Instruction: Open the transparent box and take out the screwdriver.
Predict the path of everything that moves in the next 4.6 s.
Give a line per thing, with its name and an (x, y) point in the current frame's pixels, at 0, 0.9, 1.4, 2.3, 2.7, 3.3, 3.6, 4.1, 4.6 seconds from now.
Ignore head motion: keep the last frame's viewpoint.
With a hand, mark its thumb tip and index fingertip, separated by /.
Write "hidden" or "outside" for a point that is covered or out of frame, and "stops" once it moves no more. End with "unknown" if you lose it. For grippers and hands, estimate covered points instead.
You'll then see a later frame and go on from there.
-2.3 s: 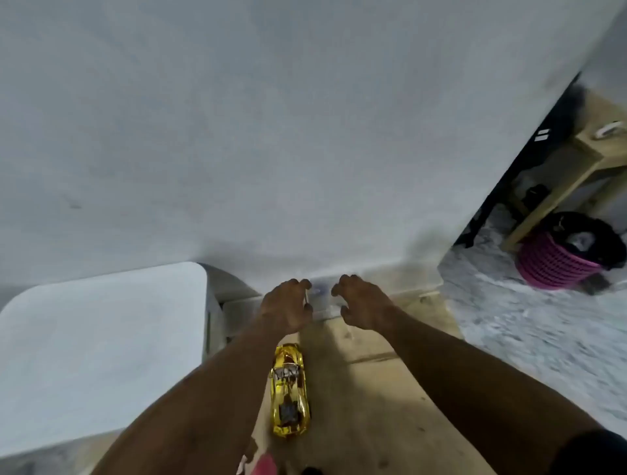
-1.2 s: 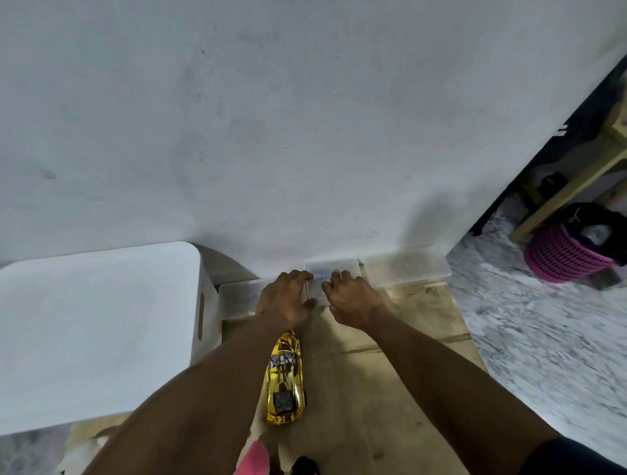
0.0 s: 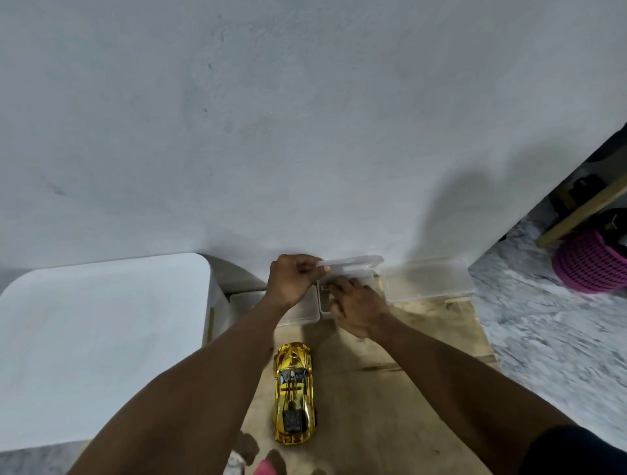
small transparent box lid: (350, 264) (349, 265) (349, 274) (343, 290) stops
pair of blue and white batteries: hidden (338, 306) (358, 324) (362, 303) (364, 339) (362, 359) (354, 399) outside outside
left hand: (328, 269)/(321, 264) (328, 265)/(325, 266) (330, 271)/(327, 270) (330, 304)/(327, 288) (328, 318)/(326, 287) (307, 323)/(303, 298) (285, 321)/(282, 290) (267, 319)/(270, 288) (257, 330)/(272, 282)
right hand: (332, 302)/(328, 286) (328, 303)/(332, 307) (337, 317)/(351, 321) (351, 310)/(359, 298) (349, 342)/(362, 338) (352, 358)/(361, 352) (335, 342)/(339, 330) (291, 325)/(281, 300) (298, 327)/(292, 302)

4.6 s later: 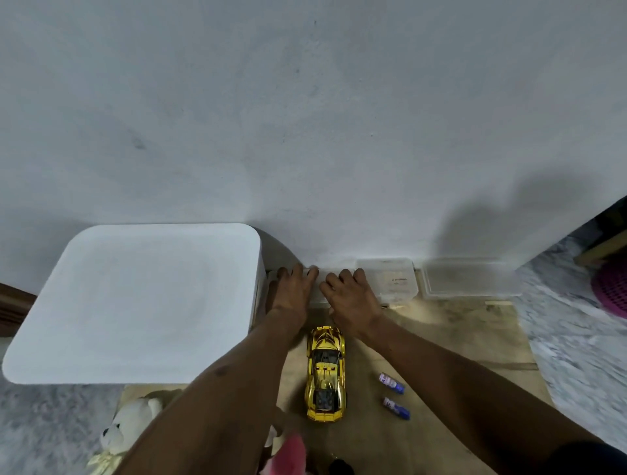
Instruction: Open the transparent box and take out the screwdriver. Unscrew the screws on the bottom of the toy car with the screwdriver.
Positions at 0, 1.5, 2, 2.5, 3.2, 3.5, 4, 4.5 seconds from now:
gold toy car: (326, 373) (326, 373) (326, 373) (326, 373) (326, 373) (329, 378) (329, 368) (331, 359)
small screwdriver: hidden (308, 282) (302, 292) (302, 292) (344, 323) (376, 318) (377, 319) (374, 300)
long transparent box lid: (313, 288) (321, 260) (319, 258) (322, 263) (313, 286) (313, 286) (313, 286) hidden
left hand: (294, 308)/(312, 263) (297, 275)/(309, 249) (300, 264)/(309, 250) (299, 266)/(308, 249) (307, 320)/(312, 295) (352, 370)/(327, 332) (327, 361)/(349, 336) (347, 351)/(343, 297)
right hand: (334, 310)/(329, 285) (330, 294)/(320, 283) (311, 293)/(311, 281) (320, 288)/(308, 277) (360, 327)/(348, 309) (390, 327)/(382, 314) (387, 326)/(382, 310) (377, 316)/(377, 295)

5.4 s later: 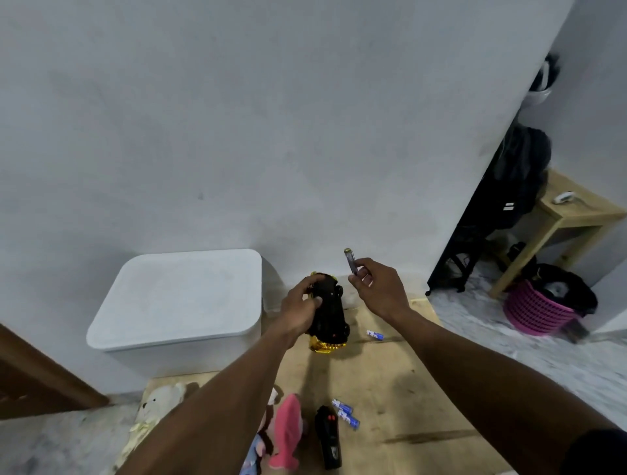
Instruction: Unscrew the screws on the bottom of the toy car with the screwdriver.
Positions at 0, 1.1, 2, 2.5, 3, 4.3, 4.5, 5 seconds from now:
gold toy car: (327, 312) (327, 306) (321, 304) stops
left hand: (317, 300)/(328, 277) (320, 311)/(321, 292) (315, 308)/(316, 289) stops
right hand: (351, 274)/(351, 266) (349, 265)/(360, 227) (346, 265)/(358, 229) (346, 267)/(356, 230) (347, 267)/(354, 230) (337, 264)/(350, 231) (340, 261)/(351, 228) (334, 263)/(345, 229)

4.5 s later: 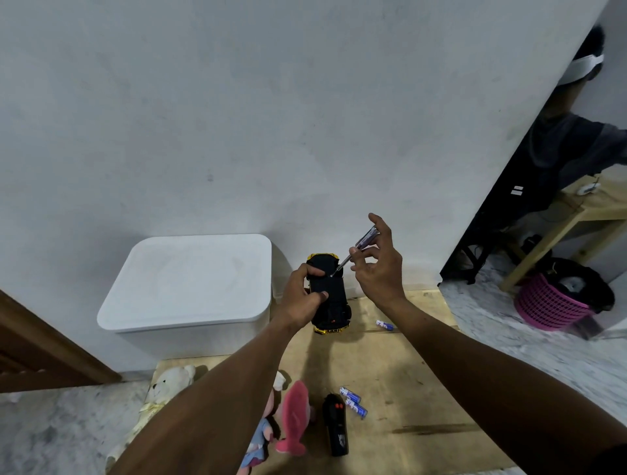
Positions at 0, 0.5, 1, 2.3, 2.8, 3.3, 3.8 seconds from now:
small screwdriver: (358, 248) (355, 248) (350, 246) (338, 246) (337, 240) stops
left hand: (324, 297)/(326, 275) (322, 296)/(323, 277) (321, 298)/(322, 278) (317, 297)/(317, 277) (318, 297)/(319, 278) (315, 297)/(317, 276) (311, 292)/(320, 268)
right hand: (353, 249)/(367, 215) (348, 251)/(360, 215) (345, 254)/(355, 218) (331, 244)/(339, 220) (336, 239)/(336, 214) (339, 241)/(338, 214) (338, 237)/(346, 212)

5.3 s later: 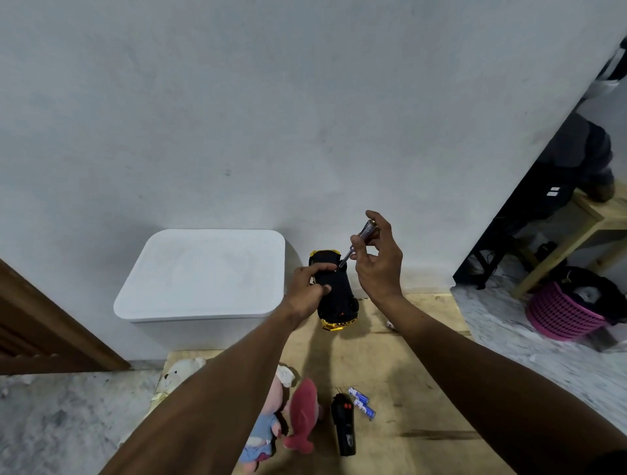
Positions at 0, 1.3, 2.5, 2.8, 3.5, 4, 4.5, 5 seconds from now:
small screwdriver: (359, 241) (354, 240) (353, 238) (347, 239) stops
left hand: (325, 291)/(337, 270) (325, 290)/(336, 268) (321, 289)/(334, 268) (320, 293)/(328, 261) (314, 294)/(322, 262) (314, 294)/(320, 261) stops
right hand: (355, 236)/(366, 213) (355, 235)/(361, 207) (347, 236)/(363, 213) (345, 236)/(351, 208) (340, 237)/(347, 214) (345, 238)/(349, 211) (343, 239)/(350, 211) (347, 240)/(354, 208)

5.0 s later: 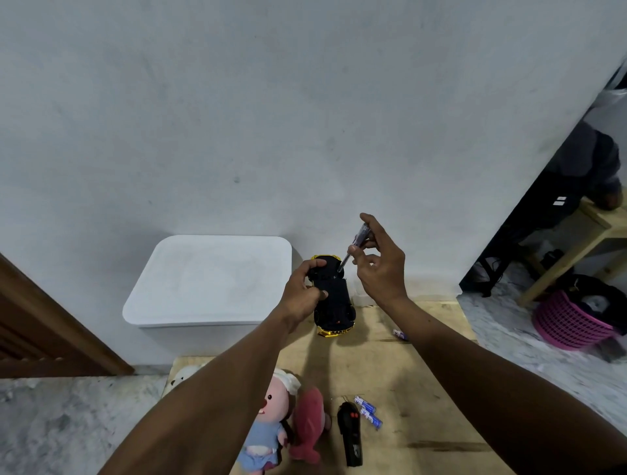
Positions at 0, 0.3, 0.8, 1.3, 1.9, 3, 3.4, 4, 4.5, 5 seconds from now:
right hand: (355, 247)/(362, 216) (350, 246)/(357, 218) (353, 248)/(359, 216) (352, 245)/(357, 216) (346, 246)/(357, 214) (347, 241)/(354, 213) (350, 244)/(355, 213) (345, 240)/(351, 212) (346, 242)/(349, 210) (354, 240)/(361, 211)

